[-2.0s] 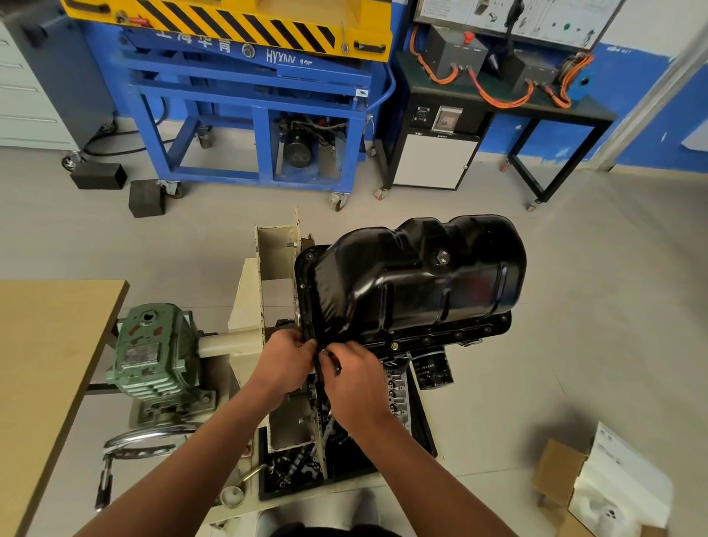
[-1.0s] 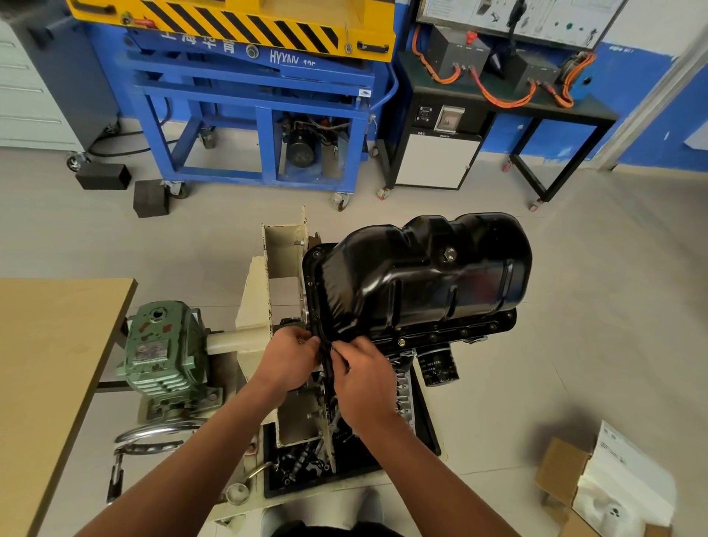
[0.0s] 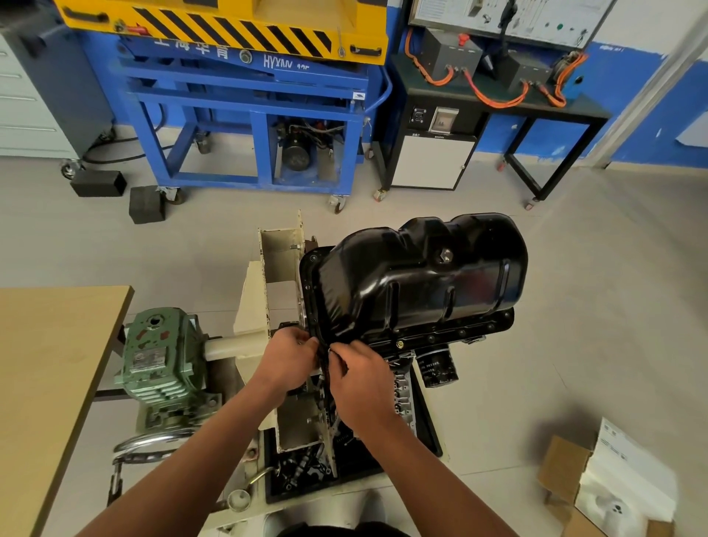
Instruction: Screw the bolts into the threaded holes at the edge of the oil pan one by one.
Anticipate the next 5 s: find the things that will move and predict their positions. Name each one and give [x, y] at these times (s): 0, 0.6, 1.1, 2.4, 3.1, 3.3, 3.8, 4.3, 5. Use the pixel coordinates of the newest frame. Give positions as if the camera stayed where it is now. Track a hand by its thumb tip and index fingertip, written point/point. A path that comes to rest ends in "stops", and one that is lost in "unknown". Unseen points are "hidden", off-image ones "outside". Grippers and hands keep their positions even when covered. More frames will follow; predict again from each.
left hand: [313, 337]/[319, 351] [310, 335]/[319, 345] [309, 331]/[315, 342] [360, 319]/[388, 337] [411, 348]/[424, 358] [412, 346]/[428, 358] [415, 347]/[426, 360] [414, 351]/[425, 361] [412, 350]/[421, 362]
right hand: [333, 351]/[329, 350] [324, 355]/[325, 348] [321, 349]/[326, 349] [370, 360]/[365, 370] [438, 338]/[435, 330] [429, 340]/[427, 333] [428, 338]/[435, 347] [428, 339]/[429, 335] [427, 334]/[435, 346]

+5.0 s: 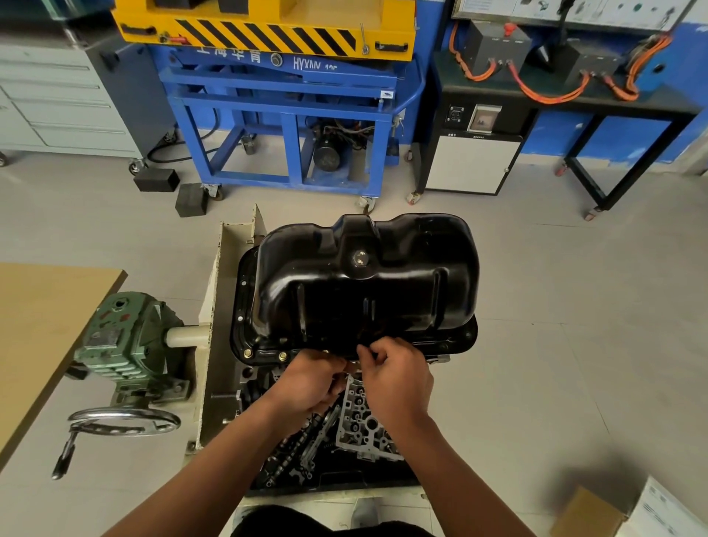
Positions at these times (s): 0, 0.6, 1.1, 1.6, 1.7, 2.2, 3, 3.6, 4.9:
brass flange bolt: hidden hidden hidden [397, 353] [413, 349] [408, 349] stops
left hand: [339, 361]/[350, 376] [337, 343]/[356, 370] [330, 332]/[364, 370] [362, 351]/[379, 371] [363, 355]/[378, 371] [374, 358]/[383, 374] [374, 362]/[385, 372] [381, 366]/[373, 385] [383, 356]/[393, 378]
right hand: [360, 346]/[367, 360] [356, 345]/[367, 361] [344, 360]/[337, 374] [400, 354]/[396, 348] [417, 348]/[413, 342] [410, 348]/[408, 340] [410, 351]/[409, 345] [404, 348]/[410, 354] [401, 347]/[403, 345]

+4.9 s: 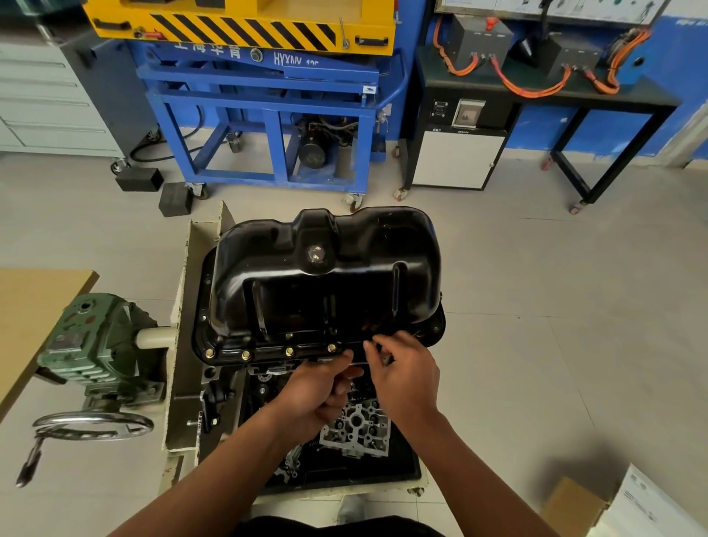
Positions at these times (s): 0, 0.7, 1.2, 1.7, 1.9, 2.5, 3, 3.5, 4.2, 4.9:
left hand: [349, 352]/[360, 375] [357, 350]/[366, 356] [355, 349]/[364, 355] [357, 349]/[365, 356] [357, 349]/[364, 356] [357, 349]/[365, 356] [358, 349]/[365, 357] [357, 349]/[366, 357] [358, 348]/[365, 356] [341, 342]/[366, 376]
right hand: [367, 343]/[370, 341] [372, 343]/[371, 346] [368, 344]/[376, 351] [370, 345]/[374, 349] [367, 346]/[373, 341] [368, 346]/[370, 340] [369, 347]/[369, 343] [370, 346]/[373, 348] [369, 348]/[372, 344] [358, 354]/[357, 360]

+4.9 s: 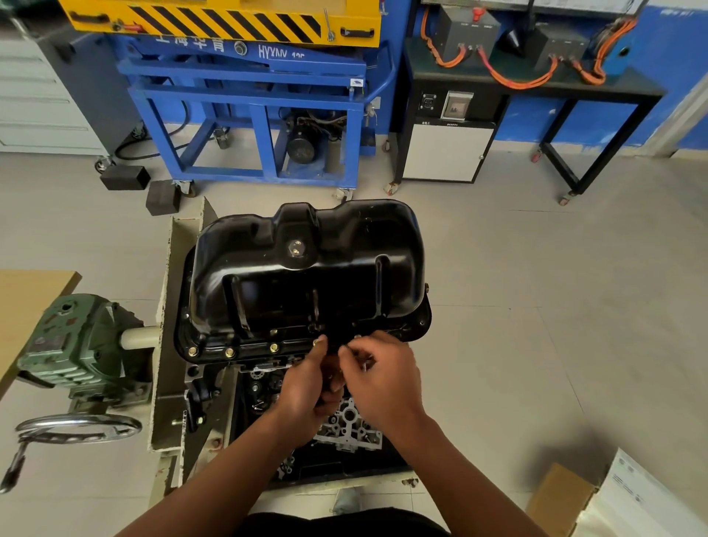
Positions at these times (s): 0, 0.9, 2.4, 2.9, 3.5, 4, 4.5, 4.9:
left hand: [326, 337]/[352, 369] [371, 346]/[381, 366] [376, 344]/[387, 352] stops
right hand: [342, 348]/[342, 354] [390, 342]/[389, 338] [394, 337]/[395, 334] [393, 336]/[397, 339] [390, 334]/[399, 335] [395, 337]/[397, 325] [393, 337]/[398, 327] [394, 334]/[398, 334]

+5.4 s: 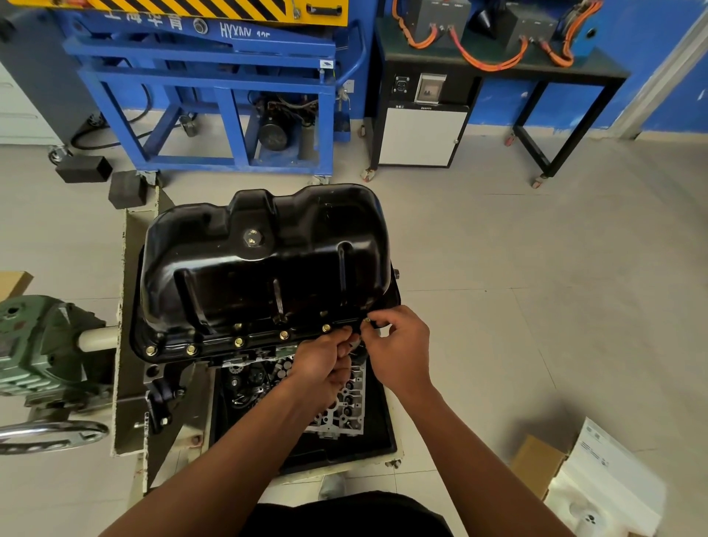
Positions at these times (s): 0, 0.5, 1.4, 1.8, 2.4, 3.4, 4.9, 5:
left hand: [347, 331]/[358, 338] [347, 332]/[358, 336] [346, 331]/[356, 334] [347, 332]/[357, 337] [335, 324]/[359, 346] [361, 319]/[376, 346] [383, 323]/[390, 331] [383, 323]/[390, 331]
right hand: [365, 324]/[365, 318] [366, 324]/[365, 316] [361, 321]/[368, 323] [363, 321]/[366, 325] [362, 312]/[365, 324] [382, 314]/[382, 306] [385, 304]/[397, 314] [384, 303]/[395, 309]

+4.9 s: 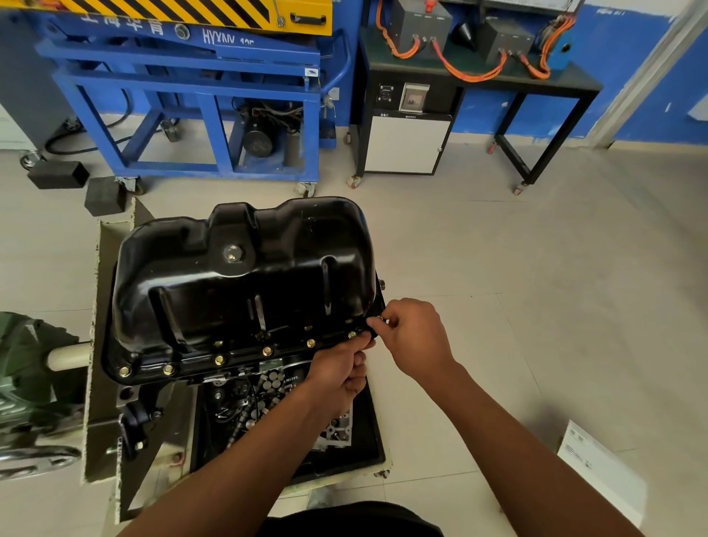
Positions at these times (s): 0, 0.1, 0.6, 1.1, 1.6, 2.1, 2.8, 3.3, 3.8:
right hand: [370, 316]/[383, 327] [370, 316]/[381, 321] [381, 322]/[380, 329] [377, 317]/[380, 327] [372, 317]/[371, 318] [373, 316]/[383, 326] [375, 314]/[375, 323] [374, 317]/[384, 326] [375, 317]/[376, 323]

